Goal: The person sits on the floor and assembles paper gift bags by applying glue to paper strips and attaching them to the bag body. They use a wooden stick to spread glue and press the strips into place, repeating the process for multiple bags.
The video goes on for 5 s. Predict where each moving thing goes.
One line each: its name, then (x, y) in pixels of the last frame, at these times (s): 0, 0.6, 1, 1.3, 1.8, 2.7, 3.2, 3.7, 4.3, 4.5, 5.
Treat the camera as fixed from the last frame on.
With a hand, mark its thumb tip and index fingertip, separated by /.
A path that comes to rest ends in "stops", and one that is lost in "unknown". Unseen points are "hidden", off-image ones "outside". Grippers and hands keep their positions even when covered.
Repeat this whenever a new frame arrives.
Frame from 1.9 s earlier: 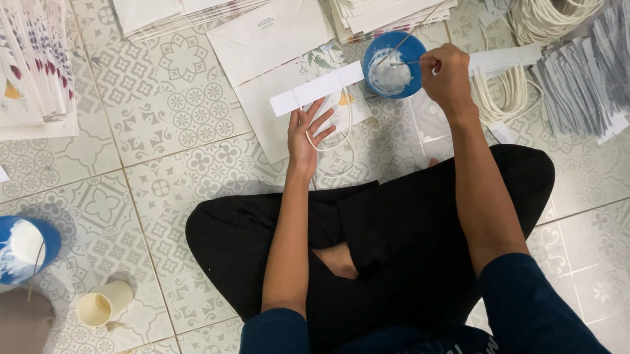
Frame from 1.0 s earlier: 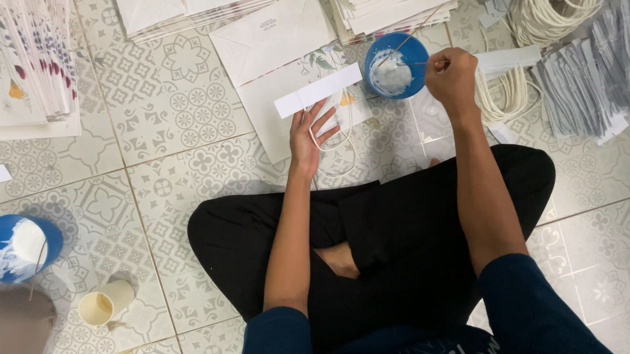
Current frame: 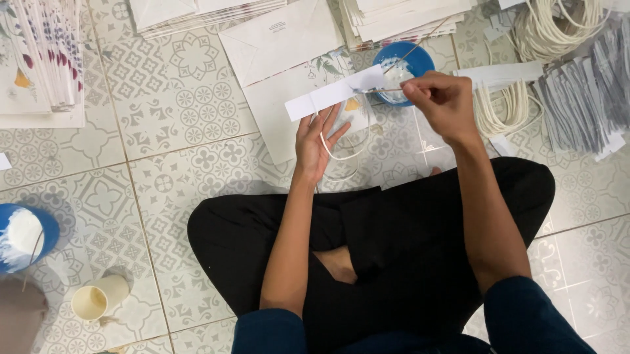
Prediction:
white paper strip with cord handle: (335, 93) (345, 99) (346, 100) (346, 100) (346, 101) (338, 102) (340, 104) (339, 104) (341, 104) (344, 106) (346, 107)
wooden glue stick: (399, 89) (376, 101) (377, 101) (382, 99) (391, 96) (397, 95) (391, 99) (399, 94) (395, 98) stops
left hand: (320, 116)/(320, 97) (324, 124)/(328, 110) (326, 126)/(328, 107) (326, 126)/(328, 106) (326, 125)/(327, 106) (317, 119)/(319, 108) (317, 121)/(319, 108) (317, 122)/(318, 107) (319, 121)/(319, 106) (324, 123)/(324, 107) (326, 123)/(326, 106)
right hand: (405, 88)/(405, 85) (379, 101)/(378, 99) (380, 101)/(378, 99) (385, 100)/(384, 98) (394, 96)/(392, 95) (396, 91)/(397, 93) (392, 98)/(394, 99) (401, 91)/(404, 93) (396, 95)/(400, 98) (387, 99)/(390, 102) (392, 96)/(396, 99)

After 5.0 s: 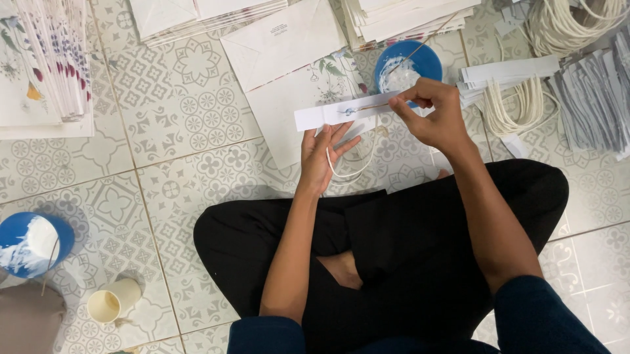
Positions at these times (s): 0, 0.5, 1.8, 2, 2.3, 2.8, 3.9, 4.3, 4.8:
white paper strip with cord handle: (348, 111) (351, 111) (350, 111) (353, 112) (348, 111) (349, 113) (348, 112) (333, 105) (327, 104)
wooden glue stick: (393, 103) (392, 104) (396, 100) (379, 106) (395, 101) (383, 105) (394, 102) (448, 77) (427, 79)
left hand: (327, 128)/(328, 111) (330, 129)/(331, 112) (331, 128)/(332, 111) (333, 129)/(334, 112) (329, 128)/(330, 111) (331, 129)/(331, 112) (328, 127)/(330, 112) (314, 123)/(313, 107) (310, 123)/(308, 106)
right hand: (393, 100)/(397, 103) (390, 102)/(393, 106) (395, 98)/(397, 103) (377, 106)/(381, 109) (393, 100)/(397, 103) (382, 104)/(385, 105) (390, 99)/(394, 103) (455, 76)/(461, 78) (429, 80)/(428, 77)

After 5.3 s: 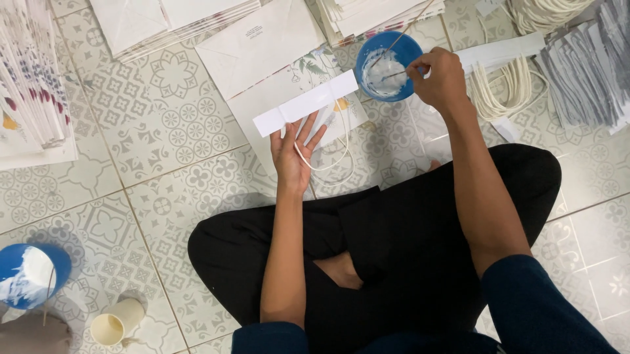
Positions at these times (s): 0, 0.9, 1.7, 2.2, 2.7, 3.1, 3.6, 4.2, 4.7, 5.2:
white paper strip with cord handle: (305, 103) (308, 103) (310, 104) (309, 104) (312, 105) (310, 106) (310, 104) (334, 110) stops
wooden glue stick: (408, 71) (397, 75) (395, 77) (394, 77) (386, 83) (389, 81) (409, 70) (343, 104) stops
left hand: (289, 125)/(287, 106) (290, 125)/(288, 108) (290, 126)/(290, 110) (290, 126)/(288, 111) (293, 126)/(291, 109) (293, 126)/(292, 110) (291, 126)/(289, 109) (319, 127)/(317, 108) stops
right hand: (412, 70)/(411, 68) (396, 77)/(400, 75) (391, 80)/(395, 76) (393, 75)/(398, 77) (383, 79)/(388, 81) (386, 76)/(392, 81) (413, 66)/(418, 70) (341, 100)/(345, 103) (341, 100)/(347, 107) (341, 101)/(345, 101)

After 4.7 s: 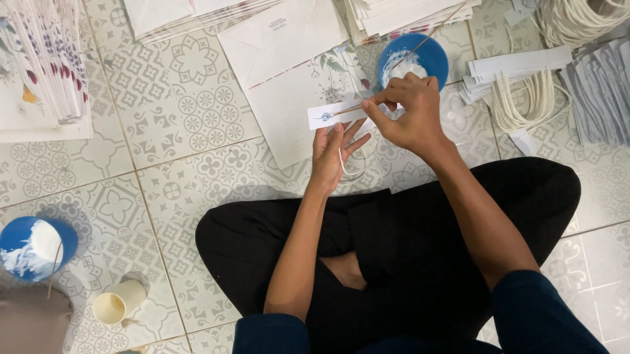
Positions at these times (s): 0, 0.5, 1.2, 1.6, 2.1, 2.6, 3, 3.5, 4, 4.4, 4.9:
white paper strip with cord handle: (354, 110) (354, 109) (352, 109) (353, 110) (341, 101) (334, 104) stops
wooden glue stick: (366, 105) (366, 100) (366, 107) (362, 108) (412, 82) (413, 85) (423, 81) (421, 84) (420, 84) (429, 80) (414, 87)
left hand: (339, 125)/(338, 107) (337, 125)/(336, 107) (336, 125)/(334, 104) (337, 125)/(336, 107) (320, 120)/(318, 99) (314, 121)/(308, 99) stops
right hand: (364, 100)/(369, 107) (364, 100)/(368, 100) (365, 102)/(367, 104) (361, 105)/(363, 109) (413, 84)/(418, 83) (411, 83)/(416, 85) (424, 80)/(426, 81) (421, 84)/(426, 83) (418, 82)/(422, 85) (428, 79)/(433, 81) (412, 85)/(420, 87)

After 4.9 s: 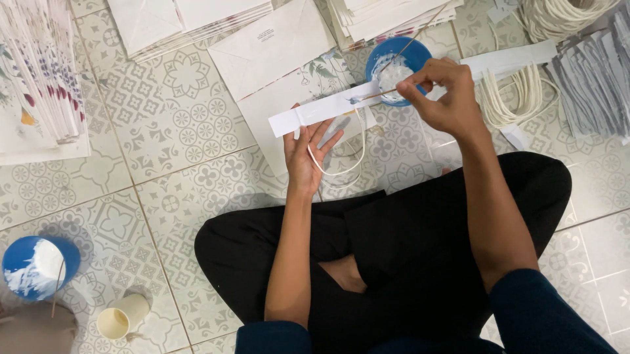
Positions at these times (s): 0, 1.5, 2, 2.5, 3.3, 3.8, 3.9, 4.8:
white paper strip with cord handle: (324, 109) (340, 115) (338, 113) (329, 108) (328, 108) (326, 107) (322, 106) (302, 115)
wooden glue stick: (399, 89) (356, 100) (357, 105) (407, 86) (400, 88) (415, 81) (431, 71) (435, 70)
left hand: (304, 127)/(298, 105) (325, 129)/(321, 107) (321, 128)/(318, 105) (307, 128)/(306, 111) (308, 127)/(304, 105) (306, 128)/(301, 104) (303, 128)/(298, 105) (284, 139)/(280, 119)
right hand: (396, 88)/(404, 89) (356, 100)/(357, 102) (359, 102)/(362, 105) (405, 88)/(410, 85) (396, 86)/(404, 87) (416, 77)/(424, 78) (434, 66)/(438, 65) (437, 63)/(436, 62)

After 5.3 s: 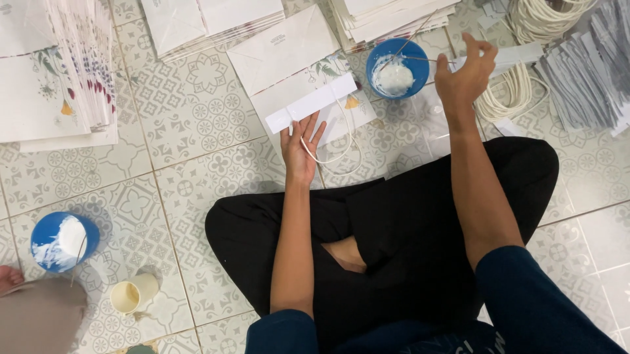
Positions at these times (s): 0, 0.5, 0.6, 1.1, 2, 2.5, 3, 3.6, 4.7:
white paper strip with cord handle: (311, 103) (322, 78) (345, 51) (403, 32) (429, 37) (413, 45) (413, 54) (416, 50) (338, 130)
wooden glue stick: (425, 59) (413, 66) stops
floral paper gift bag: (301, 81) (301, 81) (301, 81) (294, 85) (279, 89) (282, 87) (286, 87) (289, 87) (292, 90)
left hand: (295, 121)/(293, 107) (294, 116)/(304, 107) (307, 130)/(297, 118) (284, 149)/(260, 144) (305, 147)/(312, 129) (281, 166)/(289, 162) (282, 155)/(289, 150) (279, 126)/(278, 118) (297, 123)/(299, 120)
right hand: (441, 56)/(459, 34) (362, 87)/(354, 94) (381, 74)/(373, 78) (420, 54)/(411, 60) (443, 36)/(433, 41) (426, 46)/(417, 51) (427, 47)/(419, 53) (440, 88)/(435, 88) (339, 155)/(352, 167)

